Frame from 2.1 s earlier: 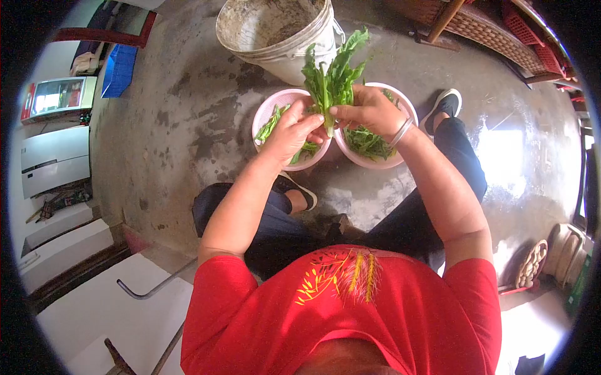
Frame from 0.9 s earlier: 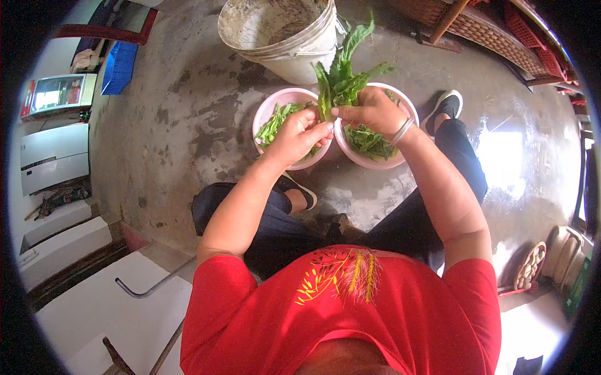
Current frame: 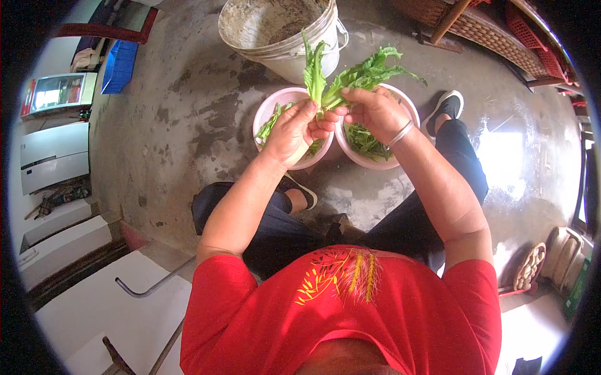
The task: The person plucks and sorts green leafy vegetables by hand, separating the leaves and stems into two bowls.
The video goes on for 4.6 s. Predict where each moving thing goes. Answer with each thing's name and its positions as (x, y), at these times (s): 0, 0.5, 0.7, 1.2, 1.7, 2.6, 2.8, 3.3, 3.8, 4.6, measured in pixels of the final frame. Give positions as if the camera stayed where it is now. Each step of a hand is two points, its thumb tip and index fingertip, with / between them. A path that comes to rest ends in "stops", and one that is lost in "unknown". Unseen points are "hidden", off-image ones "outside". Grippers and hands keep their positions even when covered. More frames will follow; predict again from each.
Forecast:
leafy green vegetable: (346, 81) (374, 66) (353, 73) (366, 74) (358, 83) (390, 74) (391, 104) (379, 112) hidden hidden
short pale green stem stub: hidden hidden hidden hidden hidden (284, 96) (288, 99) (300, 97) (311, 100) hidden
left hand: (311, 101)/(327, 107) (317, 109)/(328, 111) (325, 116)/(330, 122) (315, 105)/(330, 111) (324, 123)/(329, 135) (281, 93)/(296, 95) (286, 100)/(299, 101) (298, 100)/(309, 99) (312, 103)/(317, 100) (279, 48)/(284, 51)
right hand: (347, 91)/(339, 94) (359, 85)/(353, 85) (336, 104)/(338, 105) (352, 86)/(344, 86) (335, 109)/(336, 107) (367, 99)/(366, 97) (386, 127)/(392, 113) (372, 141)/(373, 119) (382, 139)/(374, 115) (432, 144)/(430, 126)

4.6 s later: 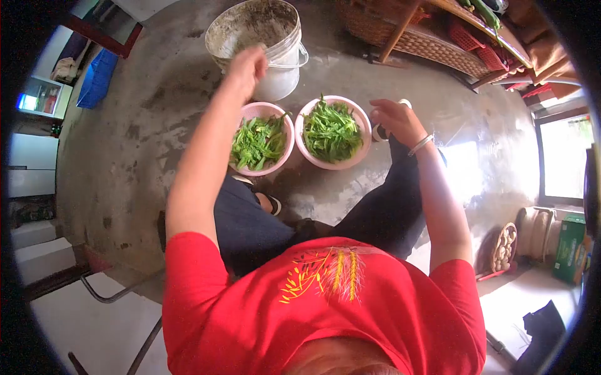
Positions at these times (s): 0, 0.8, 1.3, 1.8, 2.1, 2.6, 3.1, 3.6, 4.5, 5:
thin yellowish leaf: hidden hidden hidden hidden hidden (335, 120) (335, 123) (335, 118) (237, 32) (274, 40)
left hand: (260, 51)/(263, 54) (332, 110)/(333, 110) (340, 108)/(337, 107) (341, 107)/(339, 107) (337, 105)/(335, 106) (335, 112)/(334, 113) (331, 115)/(331, 115) (332, 111)/(336, 113) (232, 27)/(241, 29) (264, 26)/(267, 30)
right hand: (377, 113)/(374, 103) (351, 83)/(348, 66) (361, 103)/(343, 85) (359, 106)/(348, 95) (354, 115)/(345, 99) (357, 118)/(336, 103) (352, 120)/(327, 100) (356, 131)/(331, 108) stops

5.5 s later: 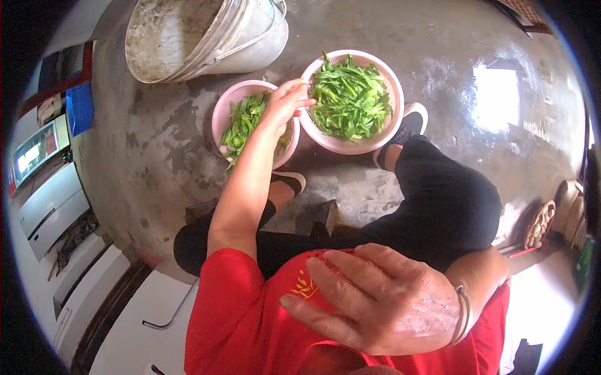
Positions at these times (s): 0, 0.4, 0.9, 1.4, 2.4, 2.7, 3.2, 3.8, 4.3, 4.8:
leafy green vegetable: hidden hidden (249, 131) (250, 131) (244, 130) (228, 127) (206, 141) (279, 142) (305, 136) (329, 127)
left hand: (305, 85)/(306, 82) (230, 125)/(229, 124) (246, 132)/(243, 133) (249, 131)/(244, 134) (237, 138)/(234, 129) (221, 133)/(220, 123) (202, 150)/(203, 143) (280, 159)/(287, 138) (294, 144)/(302, 128) (326, 143)/(327, 128)
right hand: (338, 315)/(307, 290) (334, 312)/(288, 293) (326, 308)/(282, 285) (328, 304)/(287, 280) (334, 297)/(290, 275) (337, 249)/(317, 215) (334, 189)/(315, 160) (322, 189)/(348, 90) (364, 157)/(358, 93) (409, 134)/(402, 99)

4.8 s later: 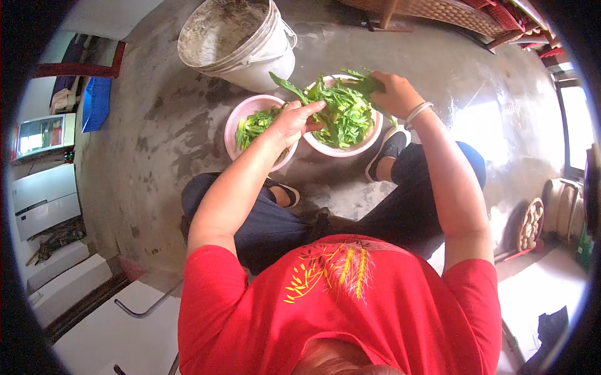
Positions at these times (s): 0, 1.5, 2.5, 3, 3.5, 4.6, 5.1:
leafy green vegetable: (324, 96) (315, 73) (327, 78) (326, 76) (326, 77) (322, 87) (319, 83)
left hand: (322, 104)/(323, 100) (321, 99)/(324, 93) (318, 94)/(323, 97) (319, 95)/(322, 96) (314, 91)/(321, 92) (304, 87)/(312, 84) (319, 99)/(322, 93)
right hand: (375, 95)/(369, 78) (325, 90)/(328, 95) (337, 88)/(332, 89) (337, 86)/(333, 86) (337, 86)/(334, 87) (341, 81)/(337, 78) (338, 93)/(340, 87)

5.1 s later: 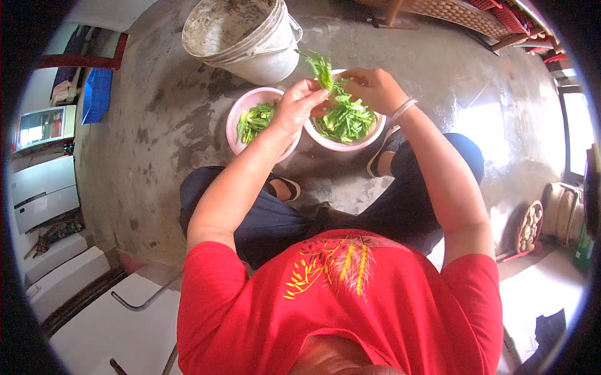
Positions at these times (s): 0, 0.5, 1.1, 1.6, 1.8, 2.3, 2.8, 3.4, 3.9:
leafy green vegetable: (325, 75) (333, 78) (342, 76) (344, 74) (346, 72) (350, 68) (348, 69) (344, 93) hidden
short pale green stem stub: hidden hidden hidden hidden hidden (325, 84) (326, 89) (246, 42) hidden
left hand: (325, 91)/(328, 85) (314, 83)/(321, 81) (331, 96)/(339, 95) (325, 93)/(338, 94) (323, 89)/(338, 91) (320, 84)/(334, 89) (323, 94)/(332, 100) (247, 49)/(249, 41) (248, 94)/(249, 93)
right hand: (344, 85)/(345, 80) (350, 71)/(347, 72) (341, 78)/(344, 83) (332, 81)/(338, 96) (332, 79)/(335, 92) (334, 71)/(333, 86) (331, 73)/(332, 90) (345, 101)/(352, 92) (329, 113)/(328, 98)

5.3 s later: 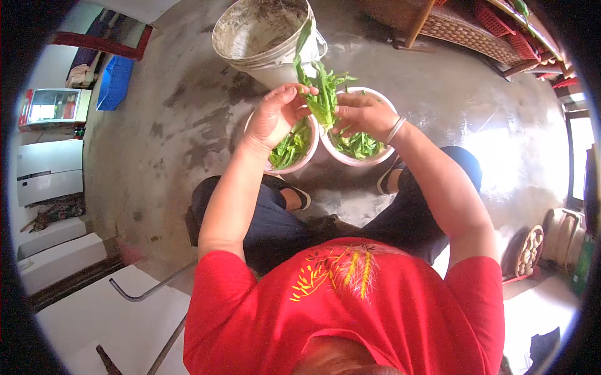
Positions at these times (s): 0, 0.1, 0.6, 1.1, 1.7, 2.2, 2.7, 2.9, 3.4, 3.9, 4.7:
leafy green vegetable: (322, 94) (327, 95) (323, 96) (309, 89) (329, 93) (333, 100) (334, 89) (335, 91) (333, 86) (341, 83) (348, 80)
left hand: (292, 89)/(305, 88) (300, 91)/(310, 89) (321, 104)/(319, 94) (306, 100)/(319, 86) (328, 109)/(334, 103) (314, 98)/(319, 96) (334, 114)/(335, 110) (329, 112)/(334, 109) (331, 124)/(336, 126) (330, 111)/(331, 110) (329, 113)/(338, 118)
right hand: (334, 107)/(329, 101) (337, 108)/(331, 100) (339, 107)/(341, 100) (356, 88)/(352, 83) (333, 116)/(333, 108) (341, 99)/(339, 97) (340, 100)/(340, 96) (347, 94)/(344, 91) (340, 106)/(336, 102) (341, 99)/(339, 96) (345, 96)/(341, 94)

